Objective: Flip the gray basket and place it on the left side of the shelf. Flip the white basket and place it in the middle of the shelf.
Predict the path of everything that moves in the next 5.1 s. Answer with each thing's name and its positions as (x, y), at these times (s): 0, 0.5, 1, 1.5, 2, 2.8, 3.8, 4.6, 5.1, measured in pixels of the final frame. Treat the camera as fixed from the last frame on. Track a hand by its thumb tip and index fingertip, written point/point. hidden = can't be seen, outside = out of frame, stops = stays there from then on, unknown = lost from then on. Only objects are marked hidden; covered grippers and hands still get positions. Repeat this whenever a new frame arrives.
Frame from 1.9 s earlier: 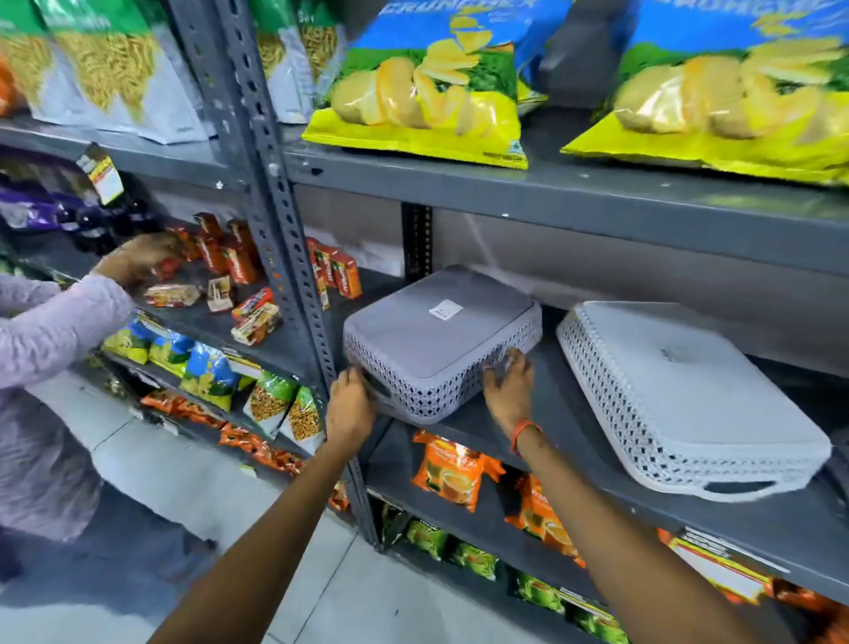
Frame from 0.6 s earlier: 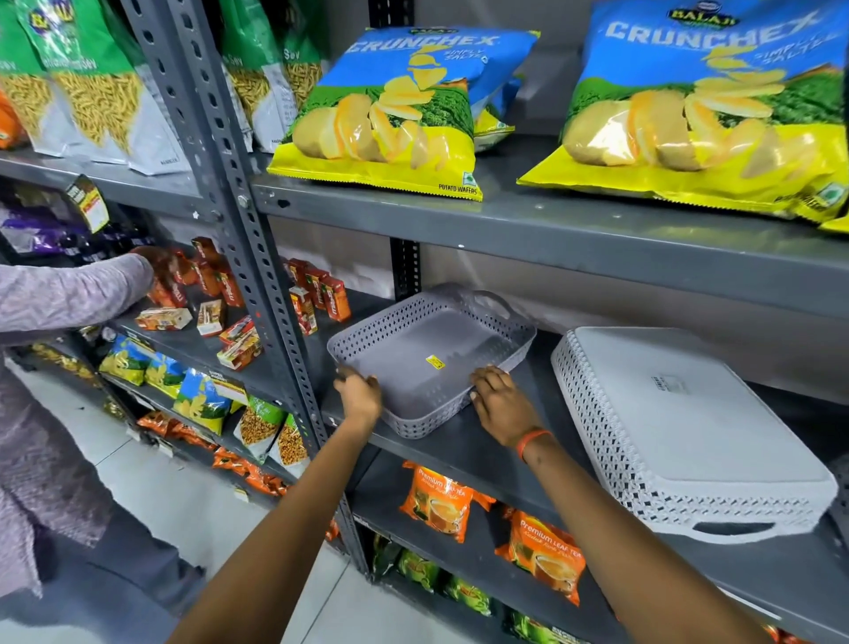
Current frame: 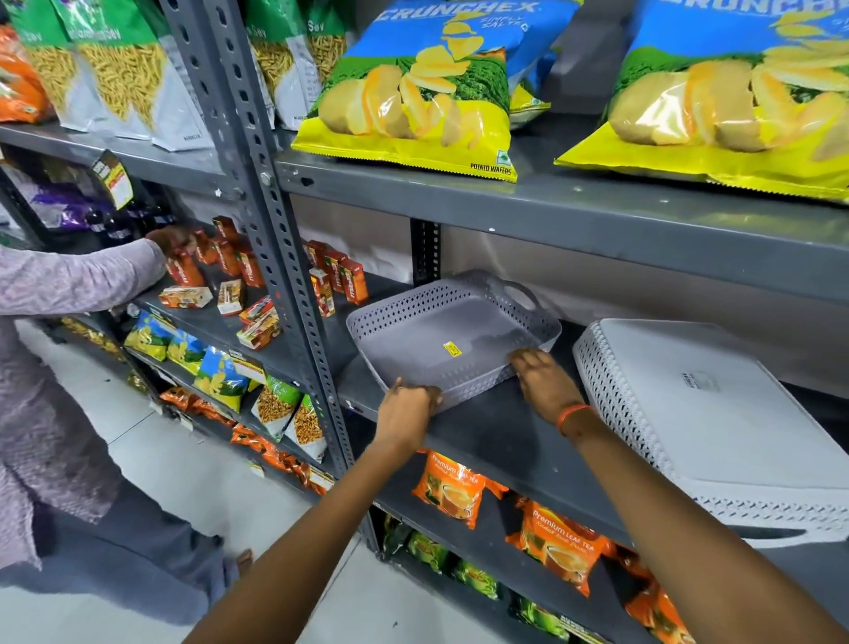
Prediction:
gray perforated plastic basket: (451, 340) (453, 347) (459, 352) (460, 354) (433, 348) stops
white perforated plastic basket: (716, 422) (716, 422) (716, 422) (716, 422) (716, 422) (704, 408) (714, 403) (698, 409) (697, 432)
left hand: (420, 396)/(428, 397) (344, 380)/(361, 367) (338, 378)/(355, 355) (346, 377)/(358, 338) (506, 393)/(513, 348) (763, 583)/(775, 534) (693, 473)/(671, 443) (591, 455)/(616, 448) (613, 460)/(582, 444)
right hand: (527, 378)/(510, 357) (501, 425)/(489, 402) (489, 441)/(477, 415) (482, 428)/(478, 411) (636, 429)/(634, 403) outside (774, 512)/(755, 475) (843, 507)/(847, 486) (834, 544)/(817, 540)

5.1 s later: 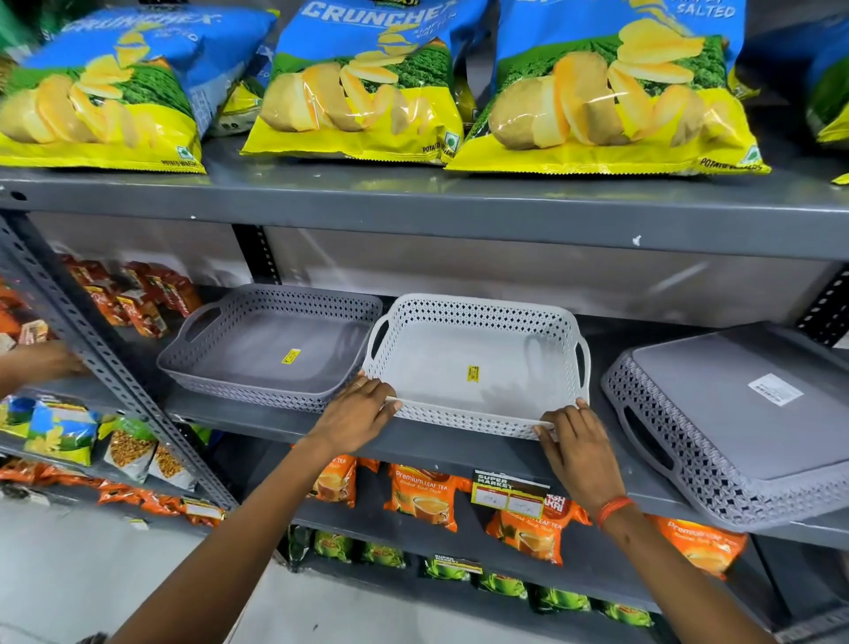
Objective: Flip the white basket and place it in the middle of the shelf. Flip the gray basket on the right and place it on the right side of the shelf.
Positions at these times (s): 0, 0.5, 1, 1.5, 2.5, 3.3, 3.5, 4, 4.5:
gray perforated plastic basket: (749, 418) (749, 418) (749, 418) (749, 418) (748, 407) (758, 369) (735, 364) (717, 376) (710, 395)
left hand: (398, 400)/(388, 396) (397, 405)/(385, 399) (394, 403)/(377, 407) (412, 399)/(400, 388) (641, 462)/(655, 439) (674, 348)/(686, 359) (648, 359)/(655, 363) (716, 440)/(695, 432) (631, 434)/(614, 424)
right hand: (544, 419)/(549, 421) (539, 424)/(548, 424) (536, 424)/(549, 427) (541, 421)/(551, 416) (834, 443)/(848, 436) (767, 450)/(746, 446) (768, 434)/(750, 444) (790, 423)/(777, 426) (716, 455)/(714, 459)

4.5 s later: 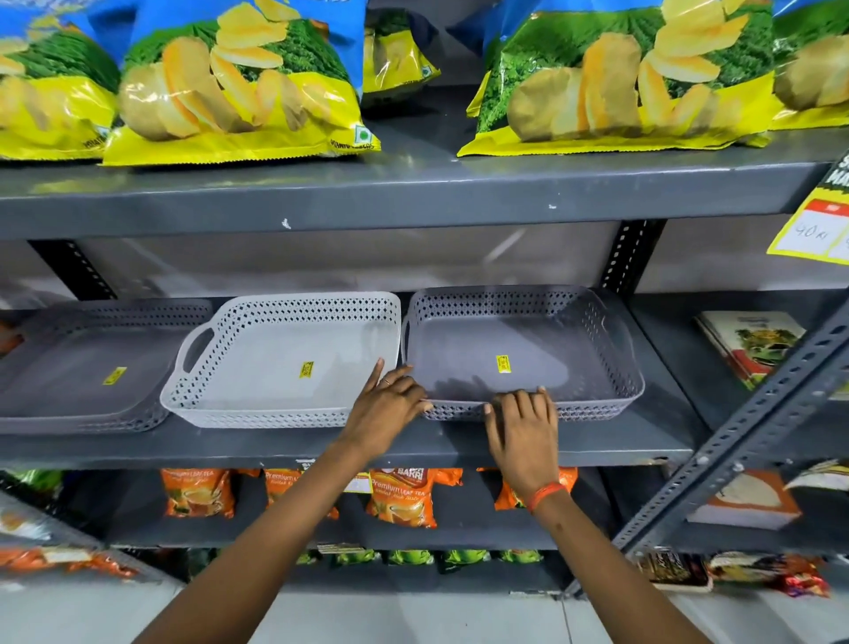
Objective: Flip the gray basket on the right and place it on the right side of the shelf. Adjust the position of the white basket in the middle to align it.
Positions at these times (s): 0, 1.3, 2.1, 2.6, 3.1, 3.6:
gray perforated plastic basket: (93, 367) (107, 370) (127, 350) (108, 369) stops
white perforated plastic basket: (289, 360) (296, 361) (305, 338) (296, 361) (292, 371) (292, 371)
gray perforated plastic basket: (520, 352) (469, 350) (463, 324) (462, 353) (472, 367) (474, 370)
left hand: (427, 401)/(423, 393) (186, 347)/(189, 349) (199, 326)/(205, 328) (185, 350)/(192, 351) stops
right hand: (495, 406)/(501, 409) (402, 348)/(409, 334) (405, 320)/(409, 315) (405, 347)/(408, 338) (401, 353)/(405, 348) (403, 353)/(408, 349)

